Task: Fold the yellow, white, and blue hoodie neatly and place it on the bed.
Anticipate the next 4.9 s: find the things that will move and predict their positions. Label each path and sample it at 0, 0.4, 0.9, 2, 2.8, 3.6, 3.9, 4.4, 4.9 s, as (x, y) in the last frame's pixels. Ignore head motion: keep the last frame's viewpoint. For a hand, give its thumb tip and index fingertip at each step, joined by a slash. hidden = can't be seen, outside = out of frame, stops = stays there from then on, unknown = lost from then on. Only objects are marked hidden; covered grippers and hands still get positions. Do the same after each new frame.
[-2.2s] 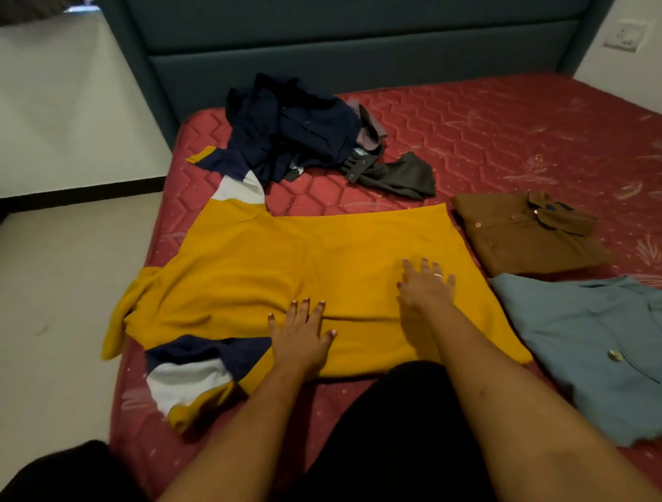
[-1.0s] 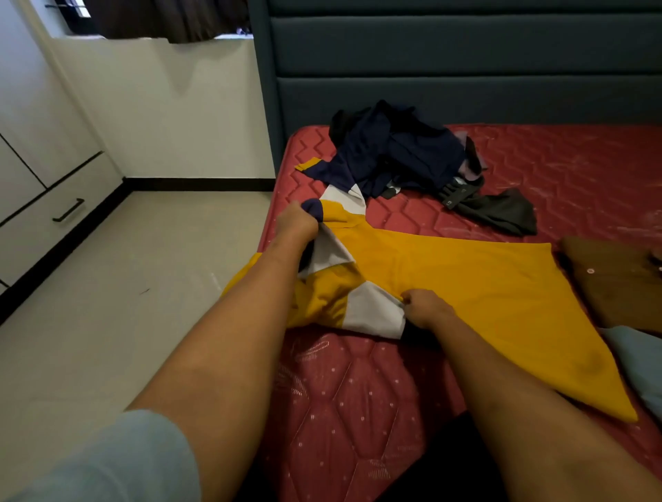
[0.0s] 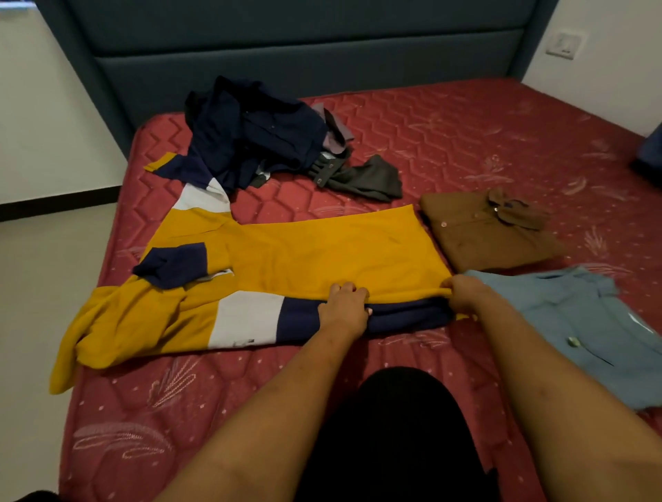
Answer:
yellow, white and navy hoodie: (279, 279) (277, 272) (279, 275) (265, 281) (241, 280) (261, 278) (259, 283) (263, 284) (265, 279)
left hand: (367, 306)/(362, 296) (361, 276)/(355, 263) (336, 276)/(328, 268) (149, 348)/(124, 337) (126, 332)/(132, 328) (193, 319)/(189, 316) (178, 298)/(191, 313) (175, 313)/(185, 317) (267, 308)/(254, 296)
right hand: (451, 305)/(440, 298) (448, 261)/(443, 252) (416, 262)/(421, 235) (179, 345)/(181, 310) (178, 289)/(175, 282) (342, 263)/(333, 264) (378, 253)/(361, 245) (366, 270)/(372, 249) (364, 265)/(349, 263)

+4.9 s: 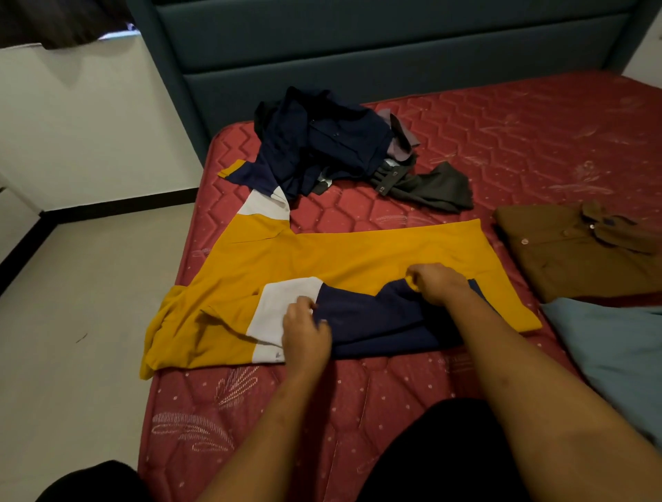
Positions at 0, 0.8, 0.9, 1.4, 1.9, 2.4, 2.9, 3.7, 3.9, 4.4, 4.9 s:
yellow, white and navy hoodie: (326, 290) (327, 291) (327, 290) (337, 295) (323, 292) (316, 299) (318, 295) (323, 297) (327, 294) (322, 313) (316, 310)
left hand: (328, 321)/(315, 307) (368, 350)/(370, 343) (365, 349)/(365, 343) (237, 349)/(217, 339) (208, 357)/(187, 363) (173, 359)/(165, 361) (313, 337)/(307, 328) (336, 245)/(331, 234) (328, 237)/(327, 235) (325, 306)/(326, 300) (348, 291)/(363, 272)
right hand: (430, 283)/(414, 280) (518, 303)/(509, 282) (519, 305)/(512, 277) (280, 281)/(282, 285) (277, 280)/(281, 286) (221, 329)/(229, 311) (339, 311)/(347, 288) (441, 257)/(431, 223) (449, 233)/(447, 224) (494, 293)/(489, 290) (474, 274)/(478, 261)

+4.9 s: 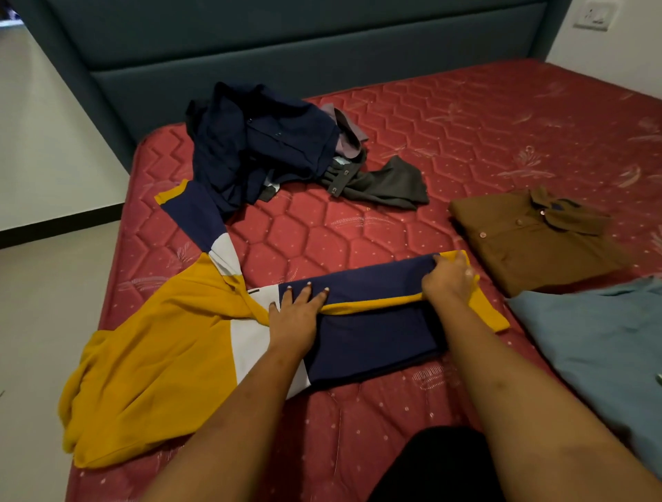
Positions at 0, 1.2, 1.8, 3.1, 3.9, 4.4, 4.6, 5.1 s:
yellow, white and navy hoodie: (274, 336) (284, 341) (283, 339) (247, 351) (282, 344) (282, 343) (271, 340) (280, 340)
left hand: (308, 310)/(323, 285) (344, 299)/(339, 275) (170, 299)/(182, 300) (101, 379)/(130, 351) (143, 307)/(120, 298) (129, 306)/(124, 296) (123, 314)/(101, 296) (106, 331)/(104, 316)
right hand: (438, 274)/(440, 259) (382, 270)/(394, 250) (228, 255)/(238, 257) (126, 321)/(130, 341) (274, 280)/(269, 273) (250, 282)/(251, 275) (228, 284)/(236, 277) (232, 283)/(240, 282)

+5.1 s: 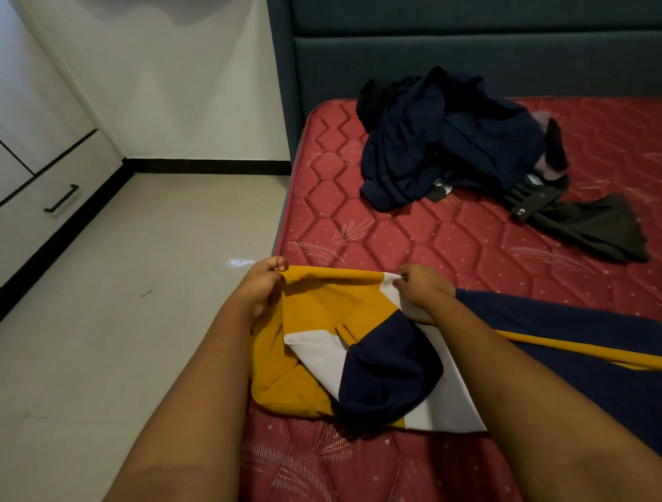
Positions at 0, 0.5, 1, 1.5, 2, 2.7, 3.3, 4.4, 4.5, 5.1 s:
yellow, white and navy hoodie: (434, 357) (429, 346) (450, 365) (483, 368) (484, 366) (485, 367) (492, 367) (505, 373) (505, 373) (490, 372)
left hand: (282, 285)/(289, 272) (360, 300)/(355, 276) (337, 307)/(334, 324) (331, 300)/(325, 308) (343, 282)/(342, 265) (455, 347)/(435, 301) (361, 278)/(352, 277) (484, 329)/(458, 299) (539, 352)/(507, 312) (554, 320)/(549, 307)
right hand: (396, 279)/(399, 280) (361, 292)/(358, 271) (403, 310)/(398, 294) (594, 338)/(595, 326) (609, 347)/(612, 339) (584, 344)/(613, 319) (656, 356)/(624, 327) (618, 328)/(648, 319) (654, 342)/outside outside

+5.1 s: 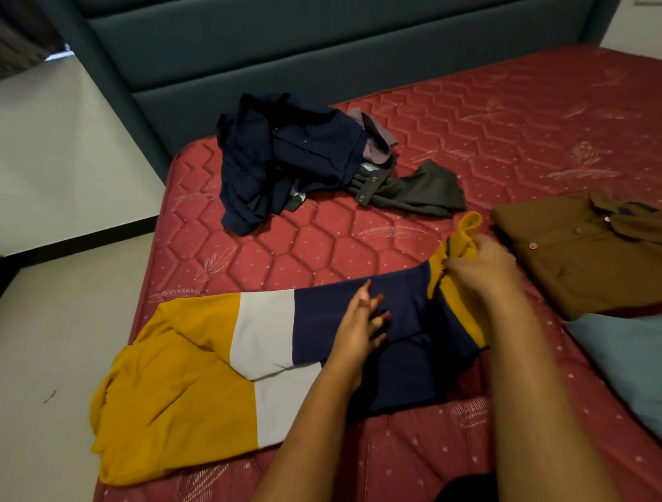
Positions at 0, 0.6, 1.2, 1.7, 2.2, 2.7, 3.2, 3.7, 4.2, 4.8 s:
yellow, white and navy hoodie: (300, 362) (267, 365) (254, 368) (198, 382) (166, 390) (174, 390) (217, 374) (205, 379) (157, 400) (188, 385)
left hand: (365, 291)/(369, 279) (328, 323)/(325, 310) (296, 350)/(293, 320) (163, 344)/(173, 333) (80, 365)/(121, 361) (116, 378)/(124, 368) (121, 399)/(147, 395) (49, 380)/(27, 386) (182, 406)/(173, 352) (135, 388)/(103, 368)
right hand: (448, 260)/(458, 248) (322, 319)/(322, 290) (374, 310)/(403, 275) (286, 276)/(297, 263) (91, 389)/(117, 347) (106, 448)/(119, 381) (54, 449)/(76, 408) (108, 420)/(115, 402) (208, 360)/(220, 338) (186, 372)/(208, 334)

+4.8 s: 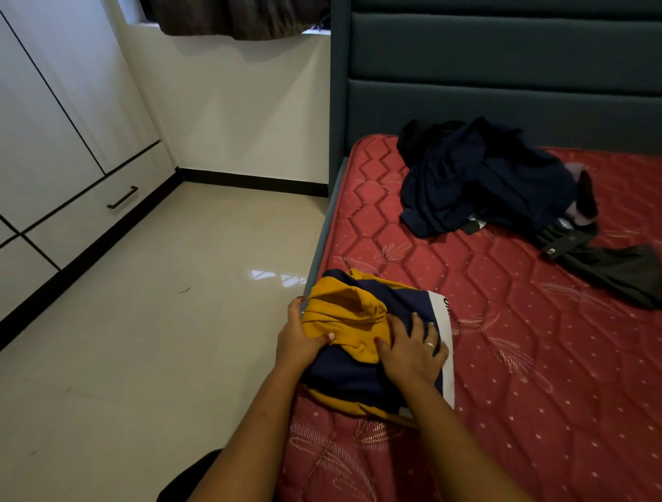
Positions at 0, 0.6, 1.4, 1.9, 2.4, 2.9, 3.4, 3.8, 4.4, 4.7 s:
yellow, white and navy hoodie: (372, 347) (407, 345) (502, 380) (470, 374) (600, 392) (557, 390) (557, 390) (579, 389) (601, 401) (591, 404)
left hand: (333, 329)/(306, 300) (366, 317)/(345, 309) (434, 320)/(423, 312) (380, 346)/(376, 330) (557, 381)/(544, 350) (596, 387)/(576, 357) (378, 367)/(329, 366) (432, 327)/(420, 289) (483, 360)/(476, 330) (465, 350)/(454, 349)
right hand: (375, 336)/(394, 312) (443, 332)/(458, 321) (435, 347)/(435, 318) (435, 346)/(419, 326) outside (650, 402)/(640, 370) (580, 374)/(562, 346) (519, 352)/(514, 322) (650, 386)/(652, 372) (616, 368)/(623, 331)

